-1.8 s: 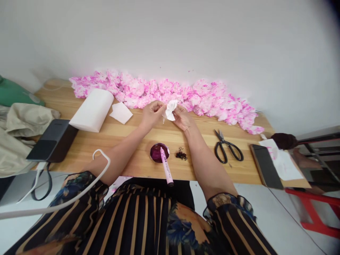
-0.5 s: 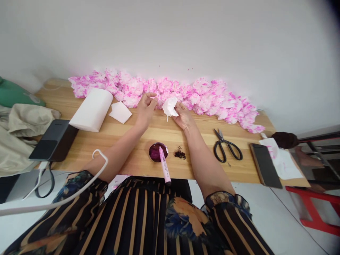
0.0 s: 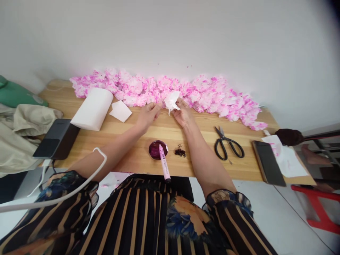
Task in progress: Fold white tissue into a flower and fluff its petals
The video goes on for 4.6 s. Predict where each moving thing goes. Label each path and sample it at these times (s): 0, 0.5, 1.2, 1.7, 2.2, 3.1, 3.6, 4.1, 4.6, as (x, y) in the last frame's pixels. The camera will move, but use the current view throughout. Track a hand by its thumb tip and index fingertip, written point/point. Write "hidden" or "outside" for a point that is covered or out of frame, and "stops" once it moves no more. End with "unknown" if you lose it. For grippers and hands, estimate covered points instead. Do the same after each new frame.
white tissue flower: (172, 101) (170, 102) (172, 101) (160, 112) (158, 107) (160, 110) stops
black scissors: (227, 144) (227, 144) (227, 144) (227, 144) (227, 144) (191, 119) (182, 118) (187, 117) (182, 118)
left hand: (162, 103)/(157, 113) (166, 113)/(165, 115) (162, 110)/(162, 114) (161, 106)/(158, 104) (156, 107)/(153, 100) (157, 107)/(157, 101) (159, 108)/(158, 102) (158, 107)/(157, 104) (156, 108)/(155, 102)
right hand: (175, 99)/(177, 102) (173, 101)/(175, 103) (172, 100)/(176, 102) (161, 107)/(164, 105) (220, 131)/(220, 129) (189, 123)/(185, 110) (181, 122)/(174, 111) (186, 121)/(179, 109) (183, 121)/(176, 111)

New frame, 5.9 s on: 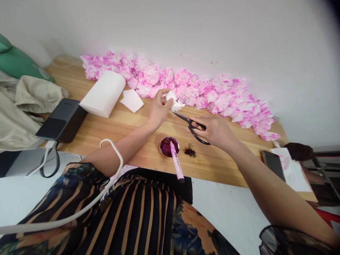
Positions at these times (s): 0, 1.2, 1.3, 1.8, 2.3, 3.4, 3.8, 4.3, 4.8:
white tissue flower: (174, 101) (170, 100) (169, 99) (172, 101) (184, 103) (185, 102) (182, 96) (181, 100) (179, 102)
black scissors: (193, 126) (222, 129) stops
left hand: (173, 100)/(171, 92) (170, 97)/(166, 90) (170, 96)/(166, 90) (172, 96)/(168, 91) (181, 103)/(186, 93) (182, 102)/(182, 92) (176, 101)/(177, 89) (175, 102)/(175, 95) (176, 101)/(176, 95)
right hand: (189, 127)/(186, 119) (172, 125)/(172, 117) (167, 122)/(168, 119) unknown

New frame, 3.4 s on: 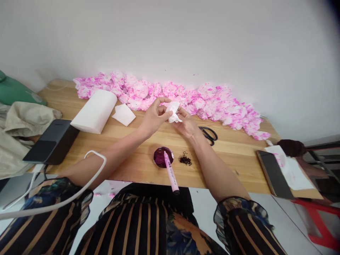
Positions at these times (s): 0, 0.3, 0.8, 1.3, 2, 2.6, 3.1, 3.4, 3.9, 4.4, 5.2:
white tissue flower: (173, 112) (171, 107) (170, 111) (169, 113) (172, 105) (176, 88) (179, 96) (180, 90) (176, 99) (174, 103) (175, 105)
right hand: (174, 113)/(172, 108) (175, 109)/(174, 110) (175, 110)/(174, 113) (172, 112)/(170, 114) (175, 107)/(173, 108) (181, 90)/(178, 94) (188, 90)/(181, 93) (183, 92)/(179, 92) (179, 94)/(177, 103) (182, 93)/(177, 104) (178, 107)/(175, 109)

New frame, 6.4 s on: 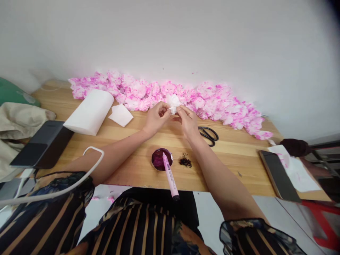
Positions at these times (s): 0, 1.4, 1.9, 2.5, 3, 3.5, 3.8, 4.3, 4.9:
right hand: (176, 106)/(174, 112) (173, 110)/(169, 112) (172, 111)/(172, 119) (172, 108)/(174, 115) (173, 110)/(174, 119) (172, 109)/(173, 108) (176, 107)/(175, 112) (176, 107)/(173, 110) (174, 109)/(171, 112)

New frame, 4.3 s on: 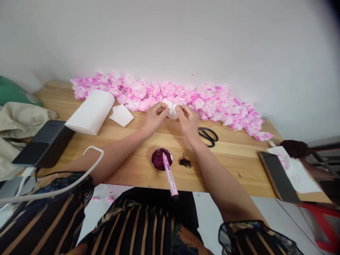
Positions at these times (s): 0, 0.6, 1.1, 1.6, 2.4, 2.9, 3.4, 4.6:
left hand: (169, 109)/(167, 111) (168, 109)/(165, 111) (172, 107)/(168, 119) (170, 109)/(167, 114) (170, 114)/(168, 99) (169, 109)/(168, 108) (163, 108)/(167, 107) (171, 109)/(171, 109)
right hand: (176, 107)/(174, 110) (174, 110)/(171, 112) (176, 109)/(173, 112) (180, 102)/(175, 108) (173, 111)/(171, 113) (181, 103)/(177, 104) (171, 112)/(170, 108) (174, 110)/(170, 108)

